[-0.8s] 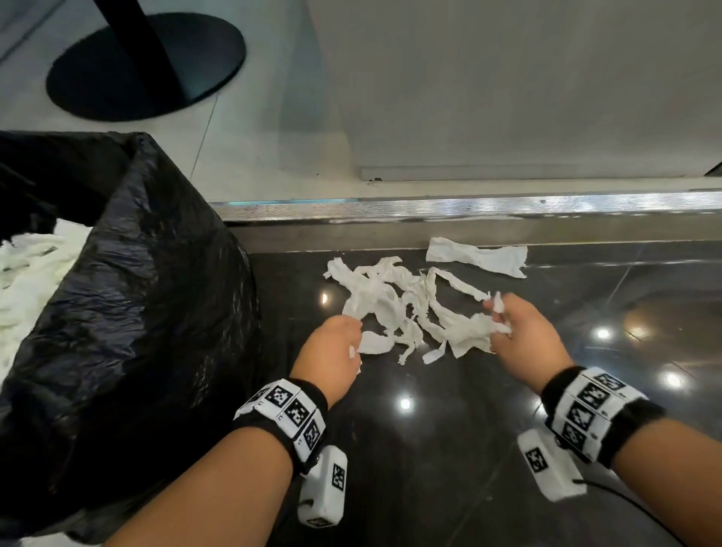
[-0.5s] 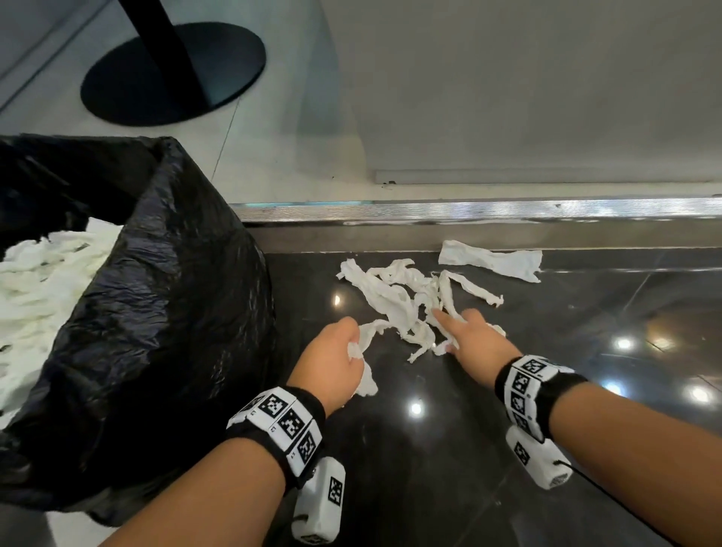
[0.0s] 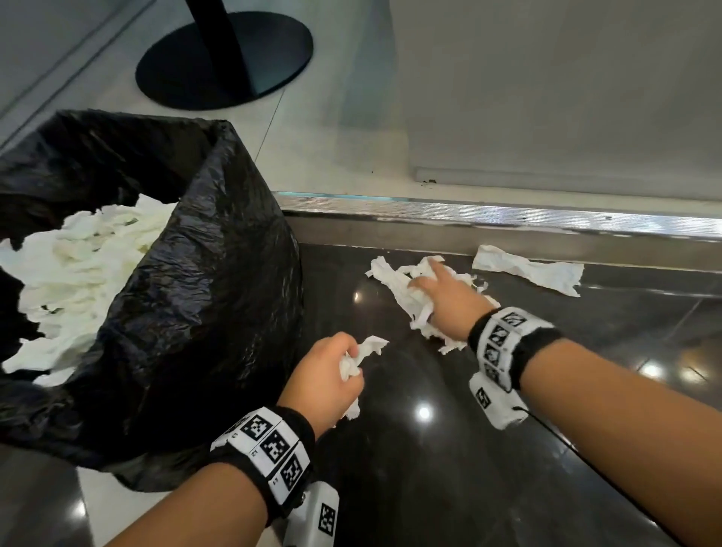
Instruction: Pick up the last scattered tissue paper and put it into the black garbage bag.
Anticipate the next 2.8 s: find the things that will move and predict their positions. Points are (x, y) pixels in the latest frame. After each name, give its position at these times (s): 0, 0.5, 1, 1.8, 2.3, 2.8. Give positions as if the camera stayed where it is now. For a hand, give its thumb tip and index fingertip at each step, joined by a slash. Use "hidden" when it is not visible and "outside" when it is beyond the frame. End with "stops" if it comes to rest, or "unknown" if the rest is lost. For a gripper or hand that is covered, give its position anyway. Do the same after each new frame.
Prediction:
small crumpled white tissue: (354, 368) (340, 386) (328, 402) (271, 230) (47, 147) hidden
bunch of torn white tissue strips: (417, 293) (487, 264) (500, 291) (432, 277) (469, 322) outside
left hand: (358, 368)/(359, 356) (344, 388)/(346, 379) (327, 404)/(336, 397) (252, 205)/(267, 209) (28, 263)/(68, 204) (157, 286)/(195, 255)
right hand: (440, 310)/(412, 283) (484, 254)/(496, 245) (509, 282)/(511, 275) (441, 275)/(425, 254) (464, 315)/(456, 304) outside

